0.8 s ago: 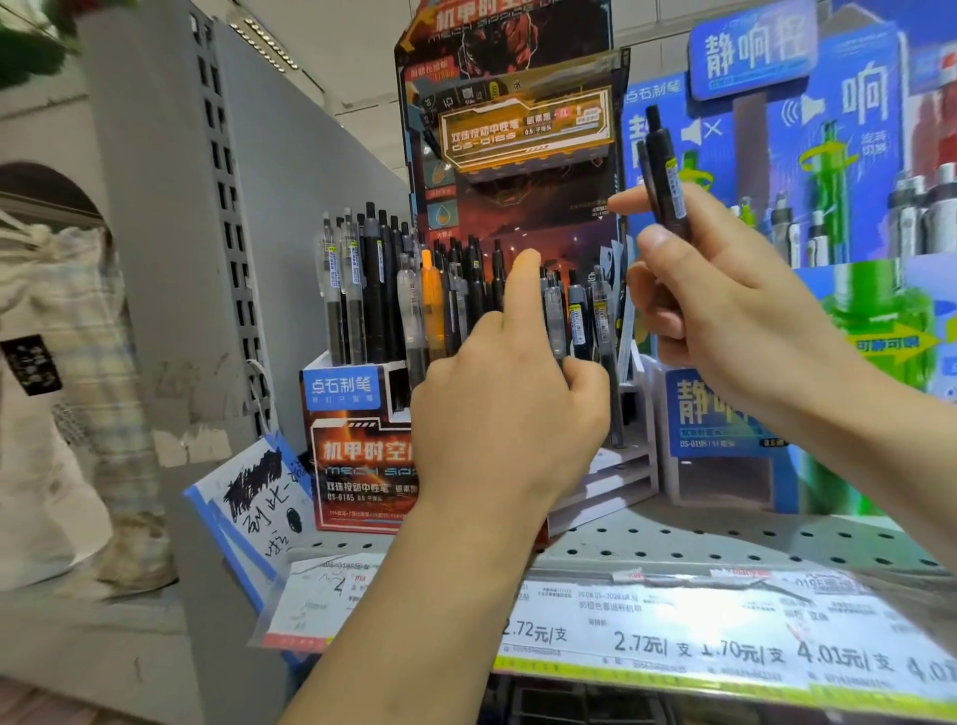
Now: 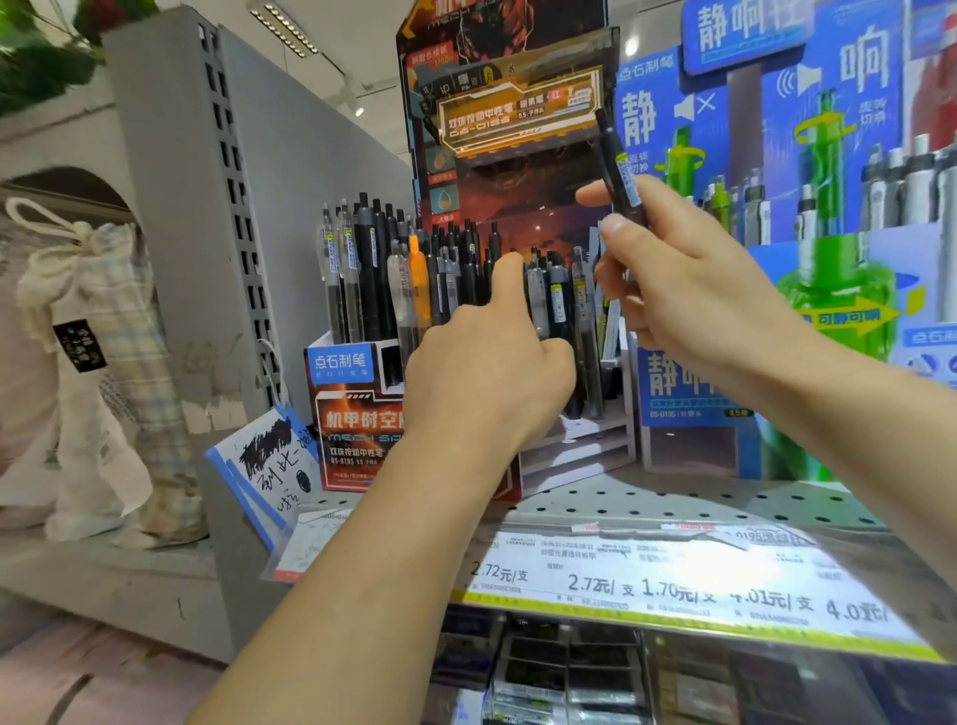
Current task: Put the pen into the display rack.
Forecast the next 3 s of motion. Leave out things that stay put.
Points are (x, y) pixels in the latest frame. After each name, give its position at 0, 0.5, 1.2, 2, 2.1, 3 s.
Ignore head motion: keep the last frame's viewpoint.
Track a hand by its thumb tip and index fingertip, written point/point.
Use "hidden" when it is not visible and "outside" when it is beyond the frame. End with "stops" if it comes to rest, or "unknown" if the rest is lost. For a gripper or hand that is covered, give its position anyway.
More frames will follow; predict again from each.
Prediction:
black pen with barcode label: (628, 202) (609, 218) (505, 296) (423, 298) (439, 302) hidden
left hand: (539, 325)/(506, 235) (525, 284)/(486, 213) (458, 282)/(400, 231) (435, 302)/(409, 249) (449, 308)/(429, 254) (513, 336)/(500, 247)
right hand: (603, 210)/(565, 204) (611, 256)/(557, 234) (527, 312)/(515, 282) (534, 366)/(508, 289) (539, 366)/(509, 286) (560, 338)/(526, 242)

